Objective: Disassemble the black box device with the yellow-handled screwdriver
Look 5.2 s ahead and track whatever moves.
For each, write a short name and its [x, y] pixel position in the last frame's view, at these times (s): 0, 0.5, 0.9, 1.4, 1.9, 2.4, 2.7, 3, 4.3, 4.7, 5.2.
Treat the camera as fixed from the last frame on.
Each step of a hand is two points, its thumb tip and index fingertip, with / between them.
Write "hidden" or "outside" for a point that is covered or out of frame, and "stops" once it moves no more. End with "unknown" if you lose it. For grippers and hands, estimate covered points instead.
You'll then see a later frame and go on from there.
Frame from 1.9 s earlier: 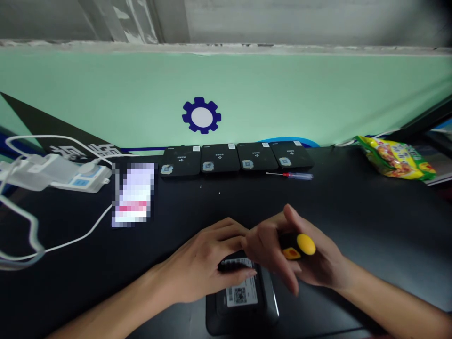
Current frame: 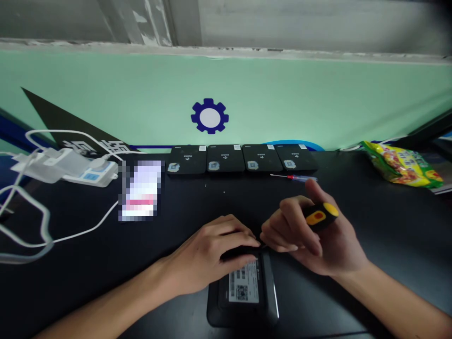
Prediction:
yellow and black screwdriver: [311, 221] [313, 227] [310, 225] [300, 249] [299, 243] [306, 241] [309, 242] [320, 238] [315, 227] [316, 232] [309, 320]
black box cover with label and metal plate: [243, 286] [243, 286] [243, 287] [243, 287] [242, 287] [242, 287] [242, 287] [242, 287] [242, 287] [242, 287] [233, 289]
black box body with green circuit board: [244, 295] [243, 295] [243, 296] [244, 296] [243, 296] [243, 295] [243, 295] [243, 296] [243, 296] [242, 295] [234, 299]
left hand: [254, 260]/[264, 250] [255, 259]/[260, 252] [254, 260]/[259, 253] [254, 258]/[256, 255] [254, 259]/[258, 254] [254, 258]/[257, 254] [255, 259]/[257, 253] [255, 258]/[257, 254] [247, 253]/[262, 259] [254, 258]/[255, 259] [253, 258]/[256, 260]
right hand: [324, 170]/[327, 259] [328, 176]/[334, 277] [320, 174]/[329, 270] [324, 254]/[285, 259] [313, 206]/[298, 273] [308, 191]/[318, 281] [315, 194]/[322, 281] [330, 186]/[336, 277] [339, 178]/[335, 262] [343, 187]/[331, 276] unknown

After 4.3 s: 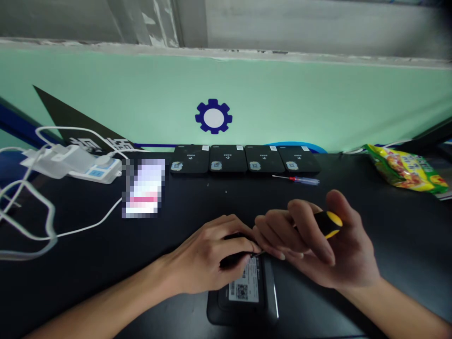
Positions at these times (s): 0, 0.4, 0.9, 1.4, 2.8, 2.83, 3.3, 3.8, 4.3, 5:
yellow and black screwdriver: [318, 227] [318, 232] [312, 317] [320, 236] [319, 217] [319, 217] [317, 219] [311, 221] [287, 212] [267, 187]
black box body with green circuit board: [244, 294] [243, 293] [235, 296] [242, 291] stops
tiny screw: hidden hidden hidden [253, 250] [233, 211] [231, 207] [221, 191] [222, 189] [220, 191] [219, 193]
left hand: [249, 251]/[263, 258] [255, 257]/[256, 258] [255, 257]/[257, 259] [256, 256]/[249, 256] [230, 212]/[231, 212] [227, 209]/[229, 209] [217, 198]/[225, 189] [218, 192]/[225, 187] [228, 210]/[236, 210] [261, 297]/[267, 248]
right hand: [343, 178]/[336, 261] [346, 187]/[333, 274] unknown

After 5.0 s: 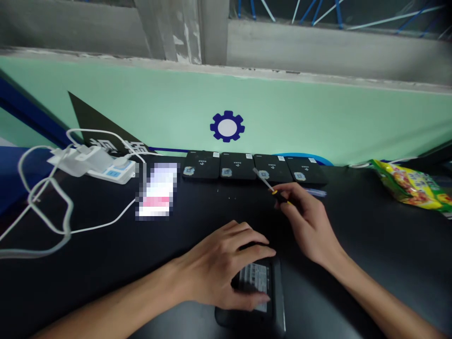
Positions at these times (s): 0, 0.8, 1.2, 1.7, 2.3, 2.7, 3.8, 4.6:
yellow and black screwdriver: [278, 195] [286, 204] stops
red and clear blue screwdriver: [312, 191] [312, 191] [306, 188] [319, 194] [399, 300] outside [333, 338] [309, 318]
black box cover with label and metal plate: [253, 284] [252, 288] [252, 291] [253, 292] [244, 290] [239, 267] [225, 279] [239, 277]
black box body with green circuit board: [253, 294] [252, 296] [252, 299] [254, 301] [243, 299] [238, 276] [225, 285] [241, 285]
left hand: [272, 304]/[278, 255] [270, 291]/[276, 253] [267, 288]/[275, 254] [265, 284]/[275, 256] [265, 282]/[282, 262] [246, 234]/[261, 231] [258, 257]/[237, 223] [253, 317]/[266, 273]
right hand: [281, 200]/[272, 192] [298, 193]/[295, 189] [311, 190]/[310, 187] [316, 198]/[317, 195] [378, 278]/[352, 274] outside [321, 324]/[306, 331] [292, 305]/[289, 323]

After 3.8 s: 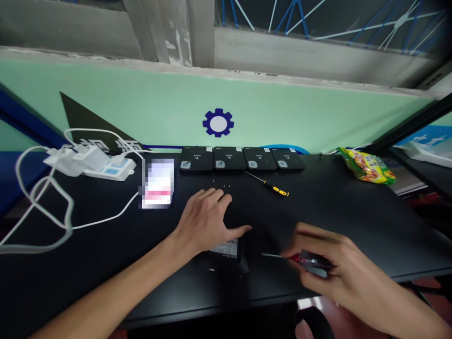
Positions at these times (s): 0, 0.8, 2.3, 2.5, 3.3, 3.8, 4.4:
red and clear blue screwdriver: [302, 260] [288, 254] [275, 262] [276, 258] [305, 183] [290, 180] [295, 177]
black box cover with label and metal plate: [226, 249] [237, 244] [241, 242] [242, 241] [239, 243] [210, 197] [202, 199]
black box body with green circuit board: [226, 254] [239, 251] [242, 249] [244, 248] [241, 249] [225, 242] [225, 242]
left hand: [251, 228]/[232, 206] [250, 271]/[258, 238] [258, 263]/[267, 237] [260, 264]/[270, 237] [260, 270]/[266, 239] [233, 205]/[239, 189] [200, 167]/[224, 173]
right hand: [298, 265]/[288, 270] [278, 256]/[276, 268] [267, 256]/[277, 279] [267, 255]/[276, 276] [303, 185]/[301, 186] [288, 179]/[285, 177] [264, 184]/[263, 182]

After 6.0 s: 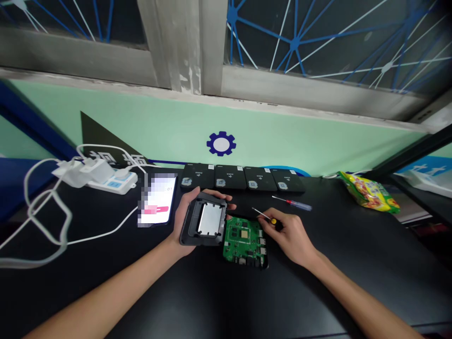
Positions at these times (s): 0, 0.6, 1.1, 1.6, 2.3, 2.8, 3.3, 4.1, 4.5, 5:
yellow and black screwdriver: [272, 220] [269, 251] [275, 233] [276, 234] [256, 231] [265, 232] [268, 227] [277, 212] [275, 206] [294, 196]
black box cover with label and metal plate: [205, 220] [210, 221] [216, 268] [216, 281] [212, 280] [210, 285] [222, 281] [232, 268] [237, 262] [236, 259]
black box body with green circuit board: [245, 243] [249, 232] [257, 216] [254, 213] [228, 210] [235, 211] [241, 208] stops
left hand: [204, 187]/[223, 197] [209, 189]/[227, 200] [229, 235]/[244, 263] [238, 251]/[248, 281] [240, 252]/[244, 284] [241, 267]/[244, 296] [241, 294]/[249, 280] [225, 293]/[241, 243] [235, 295]/[248, 250] [233, 271]/[246, 237]
right hand: [261, 220]/[261, 226] [259, 256]/[263, 253] [263, 235]/[267, 236] [260, 234]/[263, 233] [247, 229]/[244, 224] [252, 230]/[250, 225] [255, 227]/[254, 225] [272, 216]/[265, 213] [271, 214]/[262, 202] [272, 194]/[268, 197]

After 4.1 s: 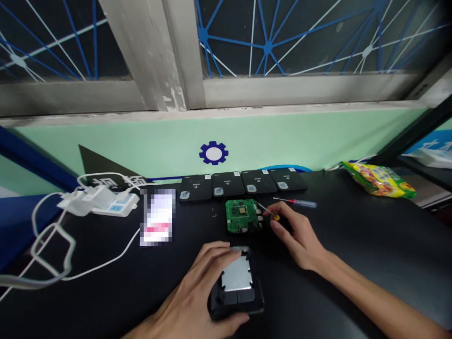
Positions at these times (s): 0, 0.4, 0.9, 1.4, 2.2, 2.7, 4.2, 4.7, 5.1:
yellow and black screwdriver: [275, 216] [273, 209] [286, 197] [275, 210] [267, 224] [270, 227] [270, 226] [272, 226] [275, 223]
black box cover with label and metal plate: [237, 281] [243, 273] [241, 270] [238, 261] [240, 262] stops
left hand: [234, 309]/[243, 253] [245, 309]/[252, 259] [240, 283]/[248, 245] [237, 269]/[240, 245] [241, 270]/[245, 251] [242, 273]/[247, 254] [240, 272]/[246, 253] stops
right hand: [272, 220]/[265, 217] [270, 218]/[261, 206] [265, 198]/[263, 201] [280, 190]/[275, 222] [275, 220]/[262, 233] [274, 203]/[264, 242] [280, 212]/[269, 229] [283, 210]/[271, 227] [282, 200]/[271, 237]

